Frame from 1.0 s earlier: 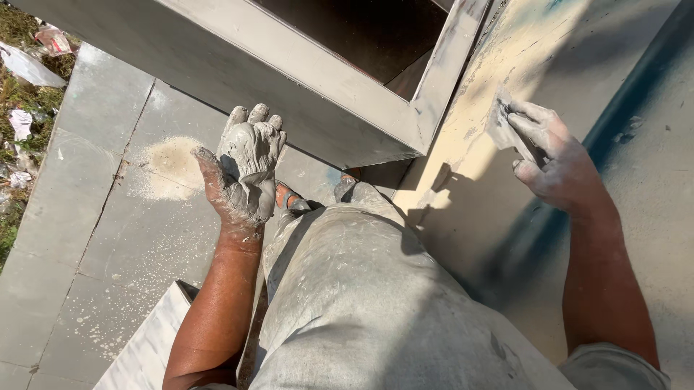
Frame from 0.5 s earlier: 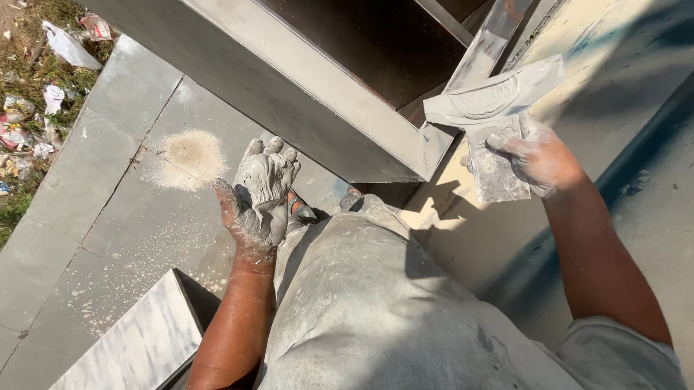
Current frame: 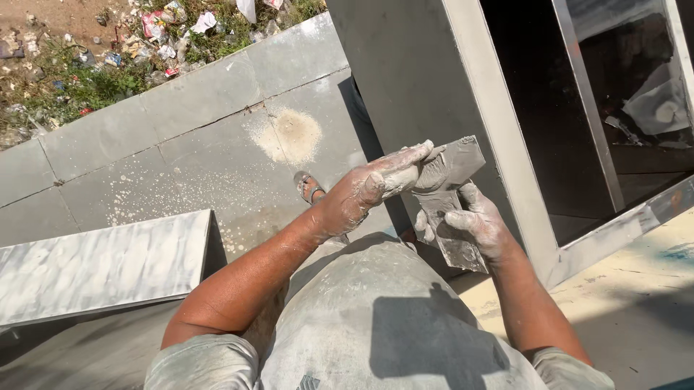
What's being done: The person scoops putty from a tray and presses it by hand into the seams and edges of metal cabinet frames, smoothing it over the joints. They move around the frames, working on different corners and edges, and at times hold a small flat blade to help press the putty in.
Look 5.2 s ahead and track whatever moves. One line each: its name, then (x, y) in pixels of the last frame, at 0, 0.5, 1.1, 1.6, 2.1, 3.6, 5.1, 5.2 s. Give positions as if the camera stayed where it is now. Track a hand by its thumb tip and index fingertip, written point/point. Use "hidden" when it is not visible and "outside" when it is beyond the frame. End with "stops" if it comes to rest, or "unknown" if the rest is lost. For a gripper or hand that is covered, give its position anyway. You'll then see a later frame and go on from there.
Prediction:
flat metal putty scraper: (447, 193) (283, 136) outside outside outside hidden outside outside
lump of grey putty: (397, 181) (250, 114) outside outside outside outside outside outside
left hand: (376, 183)/(420, 150) (235, 28)/(290, 49) outside outside outside outside outside outside
right hand: (448, 218)/(432, 184) (297, 132)/(278, 110) outside outside outside outside outside outside

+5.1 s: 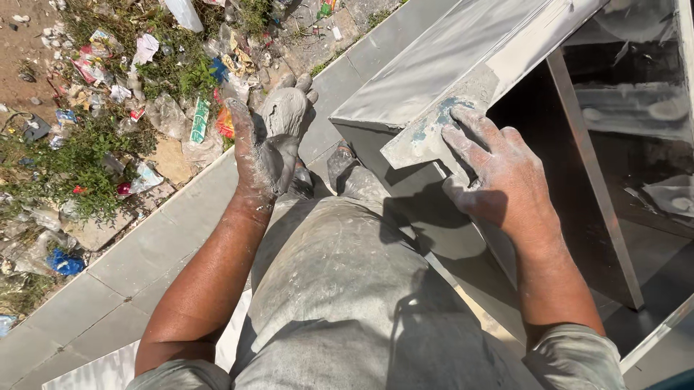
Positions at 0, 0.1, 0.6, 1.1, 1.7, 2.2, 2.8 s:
flat metal putty scraper: (439, 132) (438, 132) (479, 109) (529, 105) (629, 24) outside (388, 233)
lump of grey putty: (284, 114) (294, 114) (296, 95) (307, 98) (305, 83) (229, 118) (242, 81)
left hand: (229, 103)/(291, 78) (242, 103)/(299, 80) (242, 89)/(298, 61) (255, 87)/(307, 64) (257, 67)/(310, 53) (167, 109)/(236, 91) (188, 64)/(261, 48)
right hand: (448, 184)/(443, 129) (451, 191)/(450, 140) (488, 163)/(485, 114) (538, 150)/(527, 102) (608, 82)/(630, 31) outside/(612, 21) (389, 266)/(393, 231)

